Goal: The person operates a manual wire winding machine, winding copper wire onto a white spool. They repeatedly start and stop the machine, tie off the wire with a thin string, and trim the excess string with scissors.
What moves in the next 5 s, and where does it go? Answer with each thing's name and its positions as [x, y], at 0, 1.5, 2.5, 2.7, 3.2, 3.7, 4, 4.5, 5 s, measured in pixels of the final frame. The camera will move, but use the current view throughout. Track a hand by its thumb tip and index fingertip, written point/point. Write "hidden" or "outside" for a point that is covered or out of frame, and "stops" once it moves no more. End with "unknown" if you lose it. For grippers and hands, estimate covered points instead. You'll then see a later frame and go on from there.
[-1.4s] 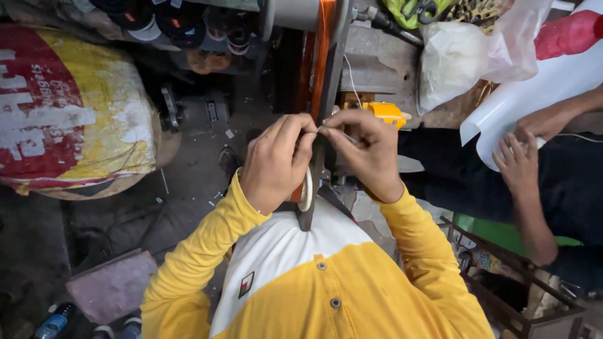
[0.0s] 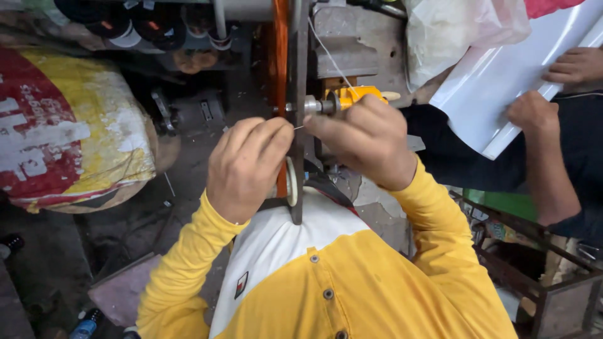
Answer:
thin white string: [337, 70] [307, 97] [306, 118] [306, 116] [302, 115] [300, 118] [307, 115] [336, 62] outside
large black-handled scissors: hidden [422, 48] [315, 224] [303, 222] [282, 233] [252, 223] [266, 213] hidden [548, 43]
left hand: [280, 149]/[287, 128] [263, 146]/[265, 135] [259, 149]/[252, 146] [259, 151]/[252, 149] [255, 155]/[245, 153] [269, 161]/[252, 158] [271, 167]/[252, 161] [385, 121]/[390, 103] [398, 106]/[409, 93]
right hand: [327, 127]/[316, 119] [421, 85]/[427, 73] [380, 278]/[330, 232] [364, 268]/[314, 230] [342, 252]/[296, 221] [310, 228]/[272, 196] [310, 240]/[274, 198] [449, 248]/[396, 167] [431, 74]/[468, 16]

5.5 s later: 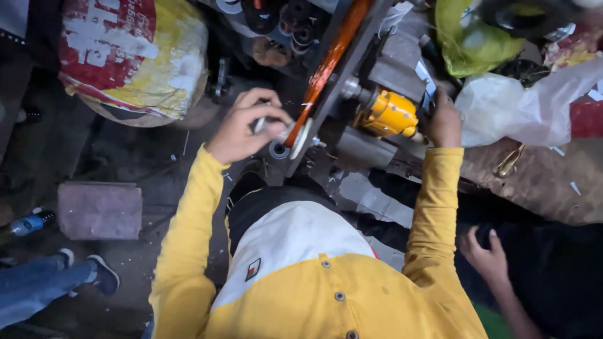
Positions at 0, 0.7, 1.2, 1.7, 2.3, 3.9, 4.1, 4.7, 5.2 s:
large black-handled scissors: [429, 89] [428, 111] stops
winding arm with white spools and copper coil: [330, 73] [334, 62] [323, 69] [331, 79] [314, 96] [347, 63] [360, 45] [368, 40] [351, 91]
left hand: [279, 133]/[284, 119] [288, 140]/[287, 102] [259, 146]/[262, 95] [337, 128]/[303, 89] [315, 141]/[302, 115] [307, 59]/[299, 33] outside outside [276, 150]/[282, 123]
right hand: [421, 113]/[438, 90] [348, 180]/[350, 174] [315, 129]/[302, 114] [371, 46]/[328, 75] [326, 97]/[314, 102] unknown

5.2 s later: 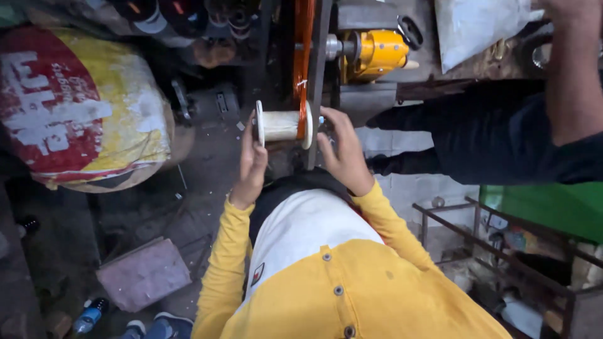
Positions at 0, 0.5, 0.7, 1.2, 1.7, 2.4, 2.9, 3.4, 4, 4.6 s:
winding arm with white spools and copper coil: [307, 57] [308, 65] [309, 61] [300, 61] [296, 16] [285, 16] outside outside [297, 27] [296, 43]
yellow crank handle: [408, 64] [408, 64] [408, 64] [408, 64] [378, 46] [382, 31] [381, 51] [390, 68] [418, 31] [394, 1]
left hand: [264, 153]/[256, 122] [287, 176]/[292, 167] [290, 174]/[296, 167] [272, 128]/[278, 128] [266, 87]/[272, 92] [268, 102]/[274, 105] [272, 114]/[277, 119] [274, 121]/[278, 125] [277, 130]/[284, 136] [278, 137]/[284, 141]
right hand: [321, 132]/[323, 108] [321, 130]/[323, 113] [322, 124]/[324, 107] [353, 80]/[348, 68] [377, 62]/[377, 56] [381, 54]/[383, 54] [381, 74]/[386, 71] [413, 55]/[416, 78] outside/[457, 14] outside

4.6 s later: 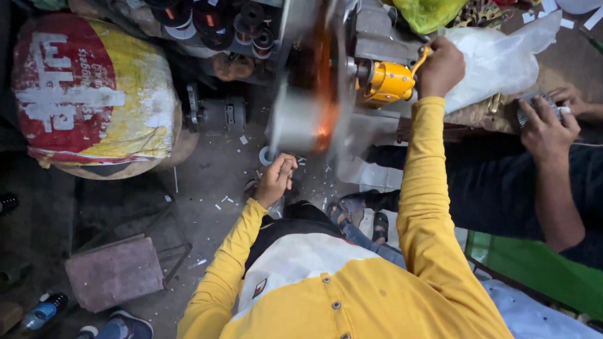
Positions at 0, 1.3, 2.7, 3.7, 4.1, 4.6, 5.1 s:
winding arm with white spools and copper coil: [322, 80] [335, 44] [329, 69] [341, 52] [325, 69] stops
yellow crank handle: [419, 62] [427, 118] [402, 88] [439, 87] [424, 67] [408, 94] [412, 109]
right hand: [429, 49]/[431, 47] [458, 99]/[452, 120] [406, 104]/[402, 103] [478, 51]/[473, 73] [435, 51]/[437, 53] [411, 99]/[408, 98] [427, 112]/[430, 125]

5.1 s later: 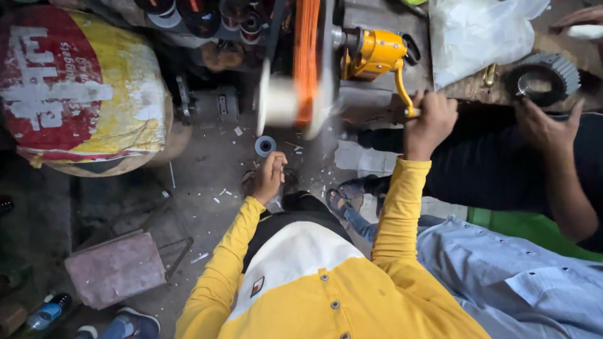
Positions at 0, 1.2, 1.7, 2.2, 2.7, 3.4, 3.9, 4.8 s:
winding arm with white spools and copper coil: [309, 57] [315, 58] [308, 32] [329, 53] [313, 47] [320, 47] [306, 38] [313, 64]
yellow crank handle: [402, 89] [407, 59] [397, 84] [427, 78] [414, 42] [392, 69] [411, 91] [404, 51]
right hand: [418, 93]/[422, 107] [404, 59]/[406, 53] [404, 106]/[405, 101] [463, 53]/[464, 59] [427, 19]/[430, 23] [394, 101]/[396, 96] [438, 76]/[441, 93] [412, 41]/[411, 44]

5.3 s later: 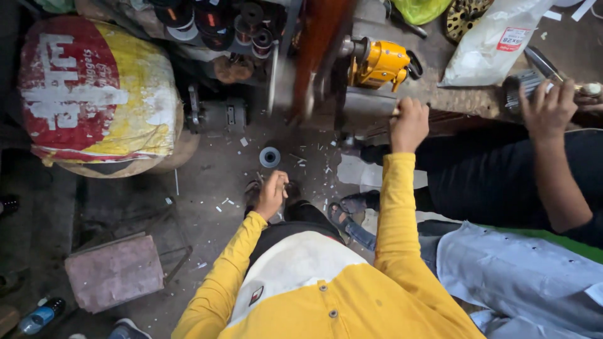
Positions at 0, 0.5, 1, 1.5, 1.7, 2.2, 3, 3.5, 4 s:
winding arm with white spools and copper coil: [316, 52] [316, 71] [319, 65] [312, 50] [315, 58] [317, 63] [316, 57] [320, 63] [326, 85]
yellow crank handle: [399, 85] [422, 103] [424, 56] [400, 74] [396, 75] [415, 104] [408, 63] [398, 102] [425, 97]
right hand: [400, 115]/[401, 109] [447, 87]/[449, 103] [453, 29]/[449, 39] [400, 78]/[402, 73] [397, 100]/[398, 97] [440, 96]/[442, 109] [410, 58]/[413, 61] [403, 126]/[405, 121] [456, 77]/[461, 89]

